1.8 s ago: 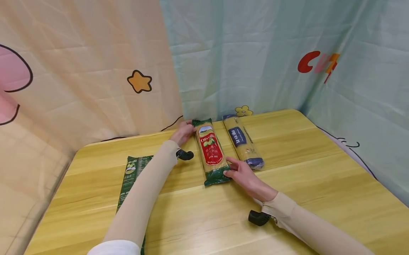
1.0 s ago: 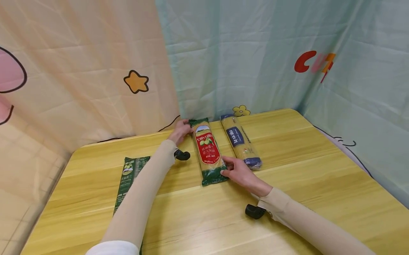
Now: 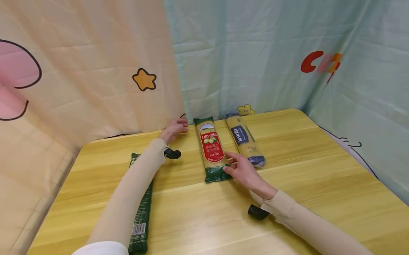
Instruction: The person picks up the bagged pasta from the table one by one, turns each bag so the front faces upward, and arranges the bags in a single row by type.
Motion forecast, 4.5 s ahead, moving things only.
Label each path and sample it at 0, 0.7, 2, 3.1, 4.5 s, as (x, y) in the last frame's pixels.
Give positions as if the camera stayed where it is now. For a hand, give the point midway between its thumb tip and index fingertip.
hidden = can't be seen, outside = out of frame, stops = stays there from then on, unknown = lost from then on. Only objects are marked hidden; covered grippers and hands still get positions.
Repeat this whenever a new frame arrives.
green spaghetti bag with red label: (144, 200) (144, 200) (144, 200) (135, 200) (135, 203)
left hand: (186, 125) (155, 130) (148, 157) (147, 154) (150, 158)
right hand: (222, 161) (178, 186) (143, 232) (142, 226) (143, 228)

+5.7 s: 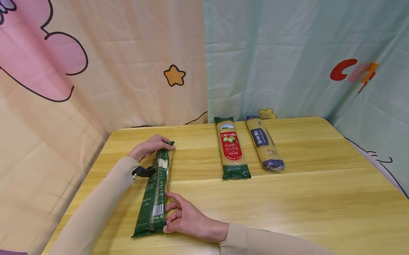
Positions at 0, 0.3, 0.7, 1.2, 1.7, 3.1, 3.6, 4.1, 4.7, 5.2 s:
left hand: (171, 150) (172, 147) (171, 145) (170, 143) (172, 143) (170, 142) (169, 142) (168, 143) (166, 144) (163, 144)
right hand: (161, 211) (162, 211) (162, 210) (160, 203) (160, 202) (150, 208) (145, 209) (144, 209) stops

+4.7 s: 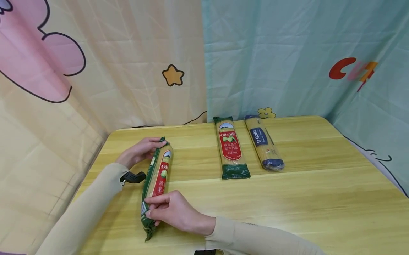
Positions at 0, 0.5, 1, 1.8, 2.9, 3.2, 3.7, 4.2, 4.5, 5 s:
green spaghetti bag with red label: (157, 185) (158, 186) (157, 187) (155, 188) (156, 189) (156, 188) (158, 186) (158, 185) (159, 184) (166, 178)
right hand: (143, 210) (140, 211) (142, 213) (154, 218) (162, 214) (162, 214) (161, 219) (162, 219) (162, 217) (168, 208)

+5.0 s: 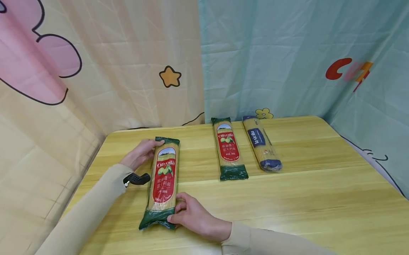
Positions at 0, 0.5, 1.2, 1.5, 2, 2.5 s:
green spaghetti bag with red label: (164, 180) (175, 165) (188, 154) stops
left hand: (162, 144) (168, 133) (177, 129) stops
right hand: (166, 210) (180, 190) (194, 174) (195, 170) (196, 171) (193, 175)

